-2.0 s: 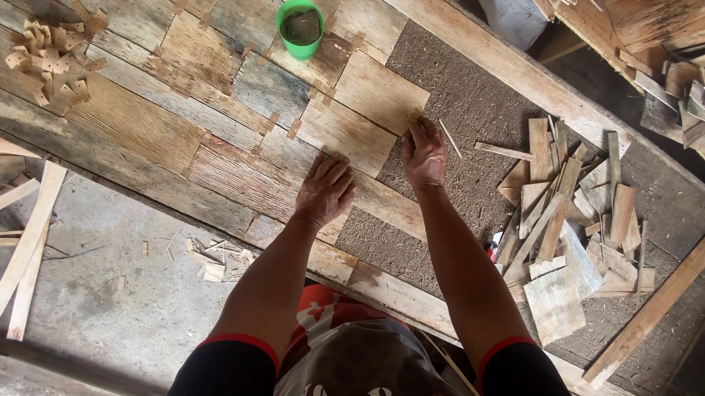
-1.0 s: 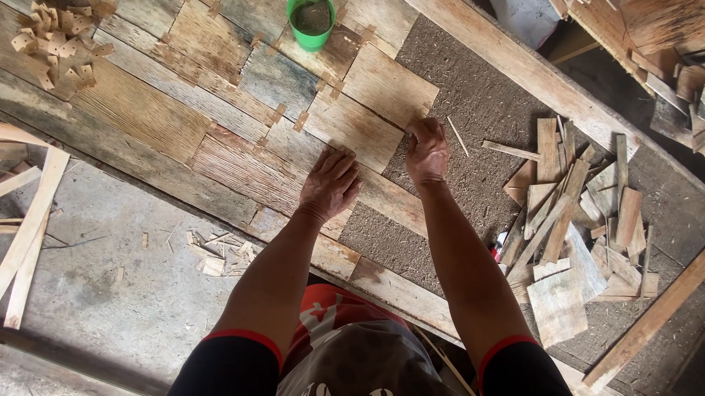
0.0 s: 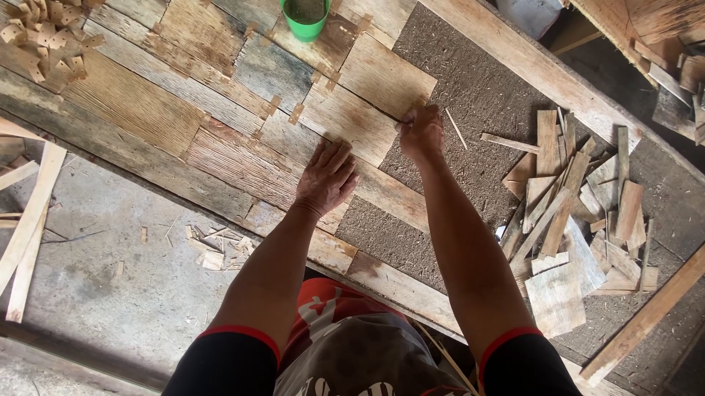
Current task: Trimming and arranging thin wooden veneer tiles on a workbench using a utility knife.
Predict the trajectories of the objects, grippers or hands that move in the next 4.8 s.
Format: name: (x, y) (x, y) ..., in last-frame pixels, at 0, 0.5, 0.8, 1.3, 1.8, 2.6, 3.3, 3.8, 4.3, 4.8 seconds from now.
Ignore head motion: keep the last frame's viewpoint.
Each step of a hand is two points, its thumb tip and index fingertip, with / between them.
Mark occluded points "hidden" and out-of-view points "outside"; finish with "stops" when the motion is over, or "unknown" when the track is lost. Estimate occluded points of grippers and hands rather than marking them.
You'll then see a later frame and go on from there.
left hand: (358, 176)/(353, 159) (357, 177)/(353, 161) (357, 176)/(352, 160) (357, 175)/(352, 160) (357, 174)/(352, 161) (358, 175)/(352, 157) (356, 177)/(348, 167) (358, 174)/(350, 162) (358, 174)/(349, 160) (320, 147)/(309, 118)
right hand: (397, 129)/(402, 127) (398, 127)/(404, 126) (400, 126)/(403, 125) (401, 125)/(405, 126) (400, 125)/(406, 126) (402, 120)/(405, 124) (405, 139)/(397, 140) (377, 152)/(386, 132) stops

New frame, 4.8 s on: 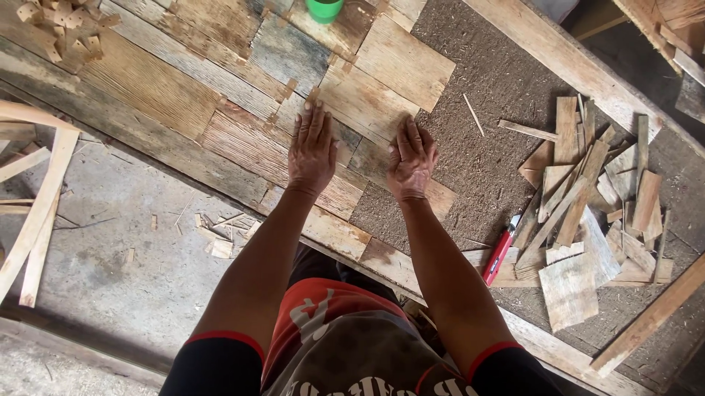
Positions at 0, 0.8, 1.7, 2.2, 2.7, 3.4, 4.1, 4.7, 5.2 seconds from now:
left hand: (336, 136)/(325, 107) (348, 143)/(338, 103) (346, 154)/(339, 105) (345, 156)/(339, 102) (348, 152)/(346, 108) (351, 144)/(350, 104) (382, 130)/(375, 78) (381, 129)/(375, 80) (397, 163)/(391, 108)

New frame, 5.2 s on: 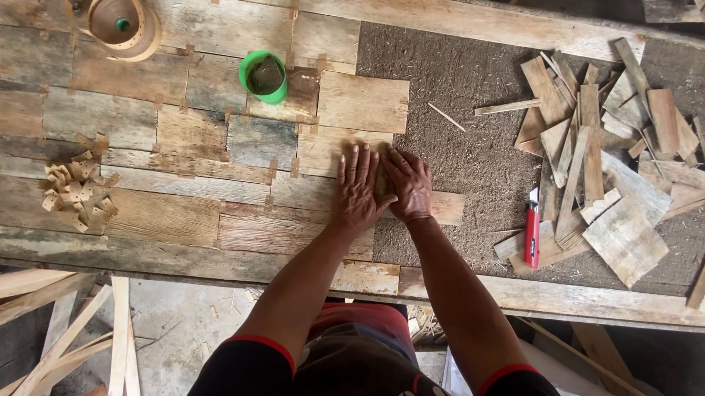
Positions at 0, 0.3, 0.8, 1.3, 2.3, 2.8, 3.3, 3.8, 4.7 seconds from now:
left hand: (397, 197)/(373, 150) (394, 210)/(373, 161) (399, 235)/(378, 192) (400, 242)/(380, 203) (368, 187)/(345, 157) (369, 185)/(354, 153) stops
right hand: (377, 175)/(381, 153) (381, 184)/(384, 156) (389, 168)/(382, 151) (391, 164)/(382, 150) (395, 172)/(385, 145) (397, 169)/(387, 146) (347, 143)/(319, 123) (344, 147)/(321, 112) (342, 148)/(302, 120)

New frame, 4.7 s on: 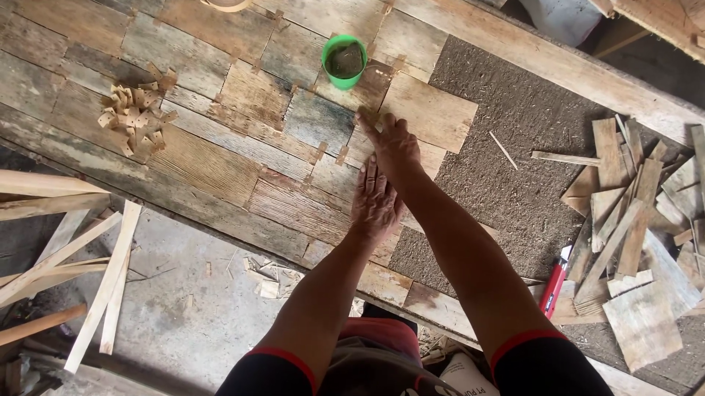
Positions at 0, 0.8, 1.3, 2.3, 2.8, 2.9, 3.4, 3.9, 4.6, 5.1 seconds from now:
small strip of brown paper tape: hidden hidden hidden hidden hidden hidden hidden hidden (176, 125) (214, 161)
left hand: (407, 193)/(398, 160) (406, 193)/(398, 160) (402, 194)/(397, 160) (402, 190)/(392, 156) (395, 192)/(380, 155) (388, 199)/(376, 158) (335, 272)/(314, 228) (266, 265)/(251, 260) (186, 135)/(186, 119) (210, 145)/(215, 144)
right hand: (388, 151)/(358, 114) (385, 149)/(356, 105) (377, 159)/(361, 109) (482, 310)/(482, 293) (486, 339)/(489, 327) (488, 337)/(493, 328) (537, 321)/(546, 313) (510, 307)/(511, 303) (428, 264)/(427, 261) (359, 235)/(356, 231)

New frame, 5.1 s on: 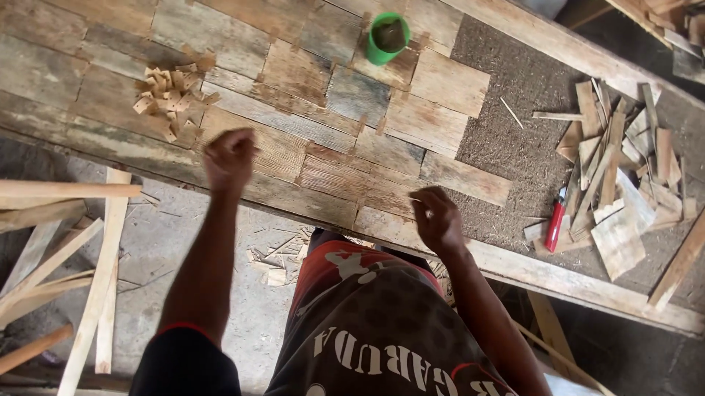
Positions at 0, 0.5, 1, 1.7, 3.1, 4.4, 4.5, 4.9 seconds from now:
small strip of brown paper tape: (253, 148) (353, 160) (383, 115) (388, 50) (393, 45) (411, 108) (417, 121) (445, 163)
left hand: (248, 133)/(252, 132) (353, 162)/(353, 156) (379, 112)/(382, 110) (379, 48)/(374, 29) (387, 42)/(374, 20) (407, 111)/(394, 94) (415, 124)/(403, 107) (411, 178)/(412, 173)
right hand: (414, 199)/(410, 196) (360, 165)/(355, 159) (388, 122)/(387, 119) (395, 54)/(411, 43) (404, 47)/(420, 26) (420, 104)/(419, 107) (425, 117)/(424, 120) (456, 157)/(455, 160)

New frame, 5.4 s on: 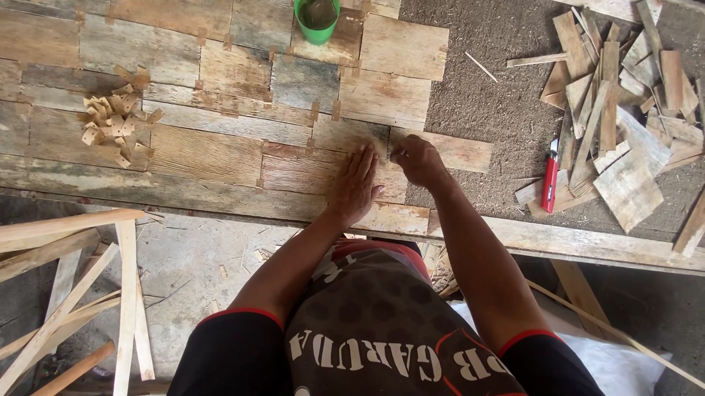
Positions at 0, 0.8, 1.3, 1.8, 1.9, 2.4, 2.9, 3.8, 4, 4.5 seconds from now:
small strip of brown paper tape: (394, 155) (387, 155) (387, 156) (389, 149) (389, 150) (388, 157) (387, 154) (383, 153) (381, 151) (380, 147)
left hand: (385, 187)/(375, 151) (386, 190)/(377, 151) (384, 191)/(385, 158) (383, 195)/(384, 159) (384, 193)/(385, 158) (383, 192)/(375, 153) (377, 153)/(374, 150) (374, 153)/(374, 142) stops
right hand: (391, 156)/(393, 158) (387, 148)/(394, 150) (385, 151)/(395, 151) (386, 147)/(403, 147) (385, 150)/(403, 147) (383, 160)/(402, 145) (388, 155)/(401, 145) (381, 160)/(399, 143) (386, 157)/(402, 138) (385, 147)/(398, 145)

